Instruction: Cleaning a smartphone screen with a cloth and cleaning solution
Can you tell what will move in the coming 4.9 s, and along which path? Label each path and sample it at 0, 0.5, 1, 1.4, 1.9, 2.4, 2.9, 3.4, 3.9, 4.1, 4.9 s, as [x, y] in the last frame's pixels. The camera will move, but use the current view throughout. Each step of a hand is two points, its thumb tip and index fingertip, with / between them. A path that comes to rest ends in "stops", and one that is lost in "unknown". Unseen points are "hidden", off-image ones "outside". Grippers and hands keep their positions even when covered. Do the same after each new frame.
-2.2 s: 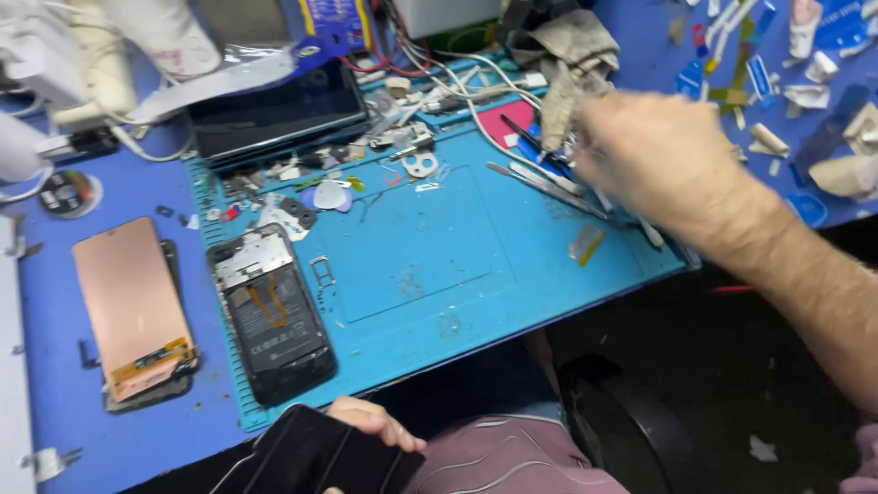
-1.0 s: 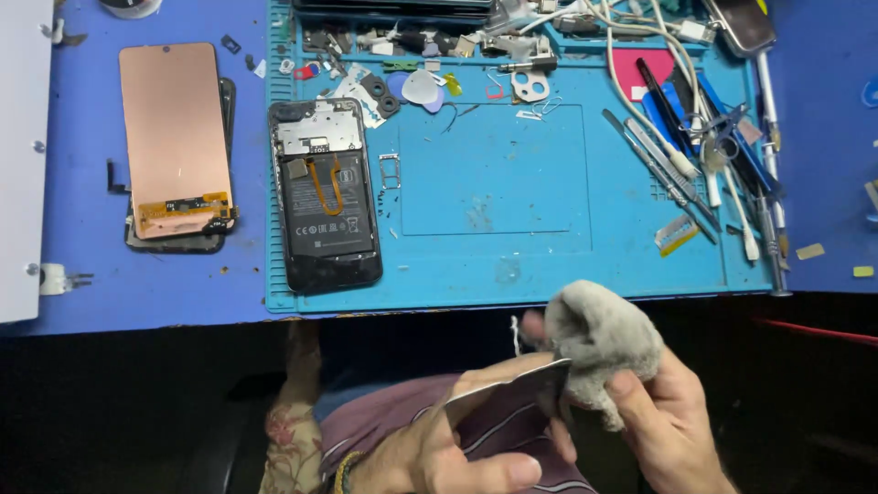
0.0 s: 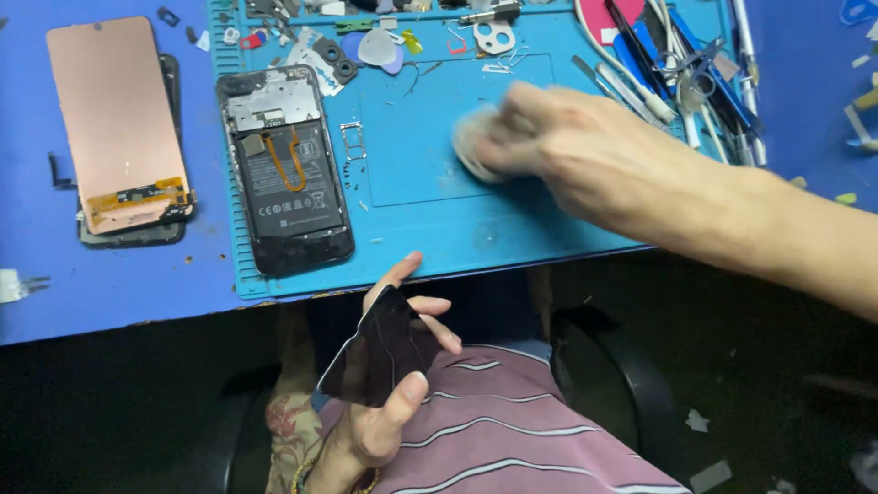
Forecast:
black phone screen panel: [381, 353] [382, 350] [387, 361] [391, 367] [390, 355] [455, 187] [471, 168] [479, 178] [492, 194] [512, 171] [523, 174]
frayed grey cloth: [487, 141] [855, 479] [785, 475] [747, 440] [706, 401] [680, 46] [691, 71] stops
left hand: [424, 377]/[437, 297] [421, 375]/[439, 292] [427, 388]/[443, 305] [430, 401]/[450, 320] [448, 391]/[462, 306] [544, 198]/[472, 115] [439, 214]/[365, 126] [373, 291]/[303, 222] [410, 322]/[389, 313] [457, 345]/[474, 320] [485, 243]/[480, 199]
right hand: [540, 149]/[477, 158] [845, 480]/outside [705, 241]/[632, 263] [843, 461]/[842, 487] [726, 392]/[675, 415] [620, 173]/[656, 56] [525, 233]/[501, 119] [531, 228]/[500, 135] [548, 240]/[524, 163] [573, 175]/[539, 142] [554, 184]/[556, 159]

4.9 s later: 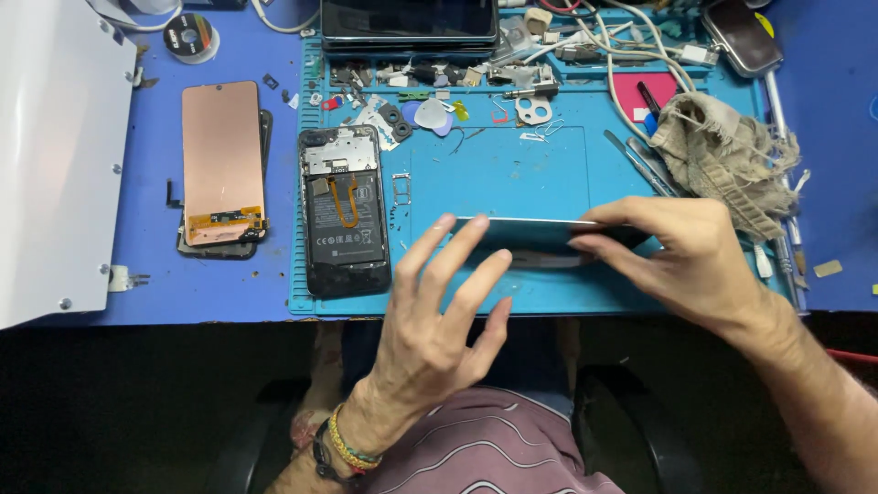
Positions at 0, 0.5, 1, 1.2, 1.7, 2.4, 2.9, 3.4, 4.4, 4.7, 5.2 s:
black phone screen panel: [551, 235] [534, 262] [535, 265] [535, 268] [548, 278] [569, 272] [573, 288] [528, 278] stops
frayed grey cloth: [724, 161] [724, 161] [724, 161] [724, 161] [724, 161] [724, 161] [724, 161] [724, 161] [831, 23] hidden hidden
left hand: [508, 295]/[506, 256] [429, 279]/[460, 239] [453, 259]/[428, 246] [476, 276]/[450, 238] [461, 306]/[482, 288] [479, 338]/[502, 297] [478, 340]/[473, 308] [475, 341]/[483, 307] [495, 341]/[500, 311] [460, 356]/[475, 336] [199, 349]/[184, 316]
right hand: [578, 247]/[582, 225] [561, 298]/[574, 259] [549, 319]/[561, 220] [538, 317]/[538, 224] [639, 193]/[642, 168] [406, 312]/[425, 245] [295, 257]/[305, 243] [93, 48]/[93, 29] [823, 57]/outside [570, 58]/outside outside

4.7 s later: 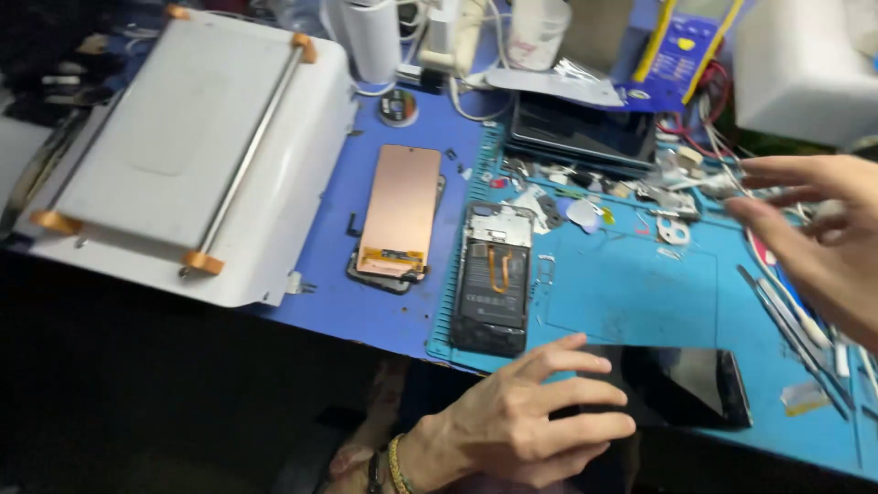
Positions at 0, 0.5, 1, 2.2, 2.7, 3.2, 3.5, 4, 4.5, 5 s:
white tissue roll: [372, 38] [372, 38] [358, 44] [363, 35] [340, 1] [355, 30] [337, 2] [361, 29] [357, 33] [368, 33]
left hand: [604, 437]/[627, 422] [405, 373]/[409, 343] outside [324, 23]/outside [359, 79]/[391, 49] [318, 62]/[338, 58] [327, 73]/[353, 51] [351, 98]/[360, 107] [282, 3]/outside [407, 42]/[360, 7]
right hand: [729, 199]/[741, 155] [350, 33]/outside [345, 30]/outside [359, 16]/outside outside outside outside outside outside outside

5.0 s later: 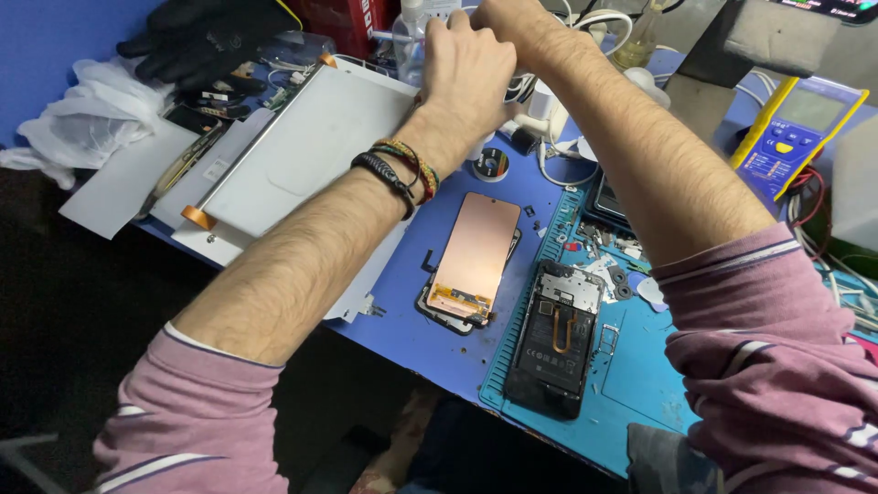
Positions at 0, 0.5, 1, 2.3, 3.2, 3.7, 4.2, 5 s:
white tissue roll: [489, 97] [496, 97] [501, 97] [487, 98] [503, 117] [493, 89] [498, 97] hidden
left hand: [525, 109]/[490, 75] [480, 108]/[491, 93] [460, 117]/[467, 107] [436, 58]/[459, 37] [444, 122]/[470, 99] [453, 110]/[463, 89] [462, 119]/[465, 97] [464, 116]/[484, 111]
right hand: [487, 59]/[484, 53] [489, 57]/[467, 50] [502, 48]/[474, 45] [493, 48]/[467, 40] [514, 57]/[488, 61] [502, 50]/[487, 48] [479, 47]/[469, 51] [488, 59]/[463, 53]

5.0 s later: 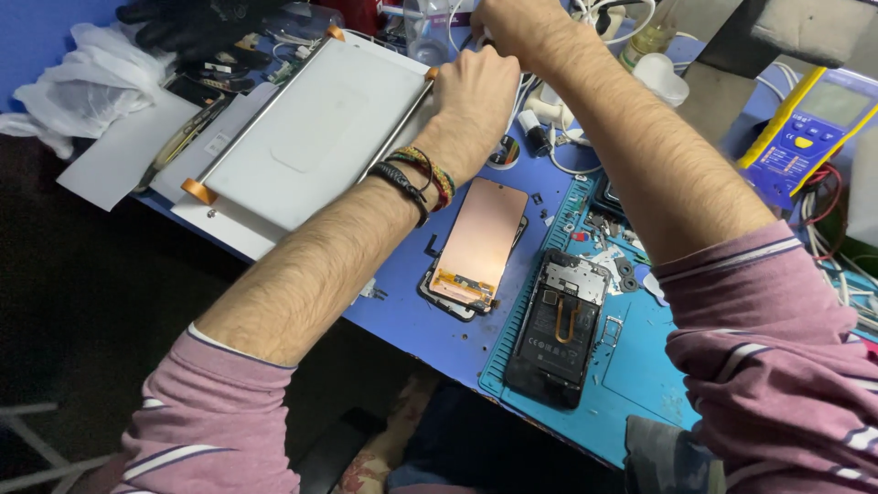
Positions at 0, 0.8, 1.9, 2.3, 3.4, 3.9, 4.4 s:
white tissue piece: hidden [486, 219] [474, 217] [471, 248] [455, 431] outside outside
left hand: [478, 98]/[499, 93] [479, 163]/[482, 167] [479, 179]/[478, 177] [491, 246]/[486, 249] [495, 393]/[499, 380] [730, 479]/[801, 470] outside/[740, 409]

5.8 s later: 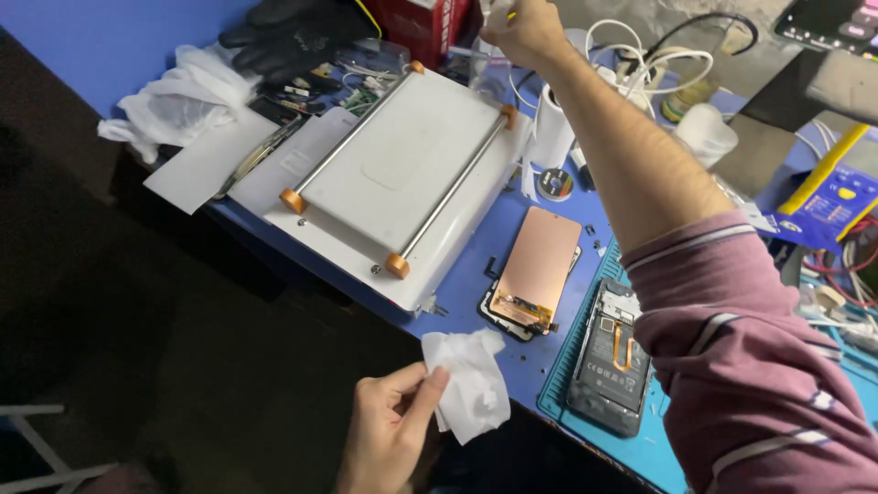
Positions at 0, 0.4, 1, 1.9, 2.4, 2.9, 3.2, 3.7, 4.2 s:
white tissue piece: [468, 380] [463, 364] outside [468, 436] [486, 427] [581, 405] outside outside outside
clear spray bottle: [497, 25] [644, 254] outside [496, 13] hidden hidden hidden hidden hidden
left hand: [446, 375]/[410, 425] [440, 361]/[403, 417] outside [448, 428]/[449, 460] [469, 421]/[475, 434] [555, 406]/[550, 440] outside outside outside
right hand: [480, 34]/[505, 20] [594, 197]/[604, 153] outside outside unknown

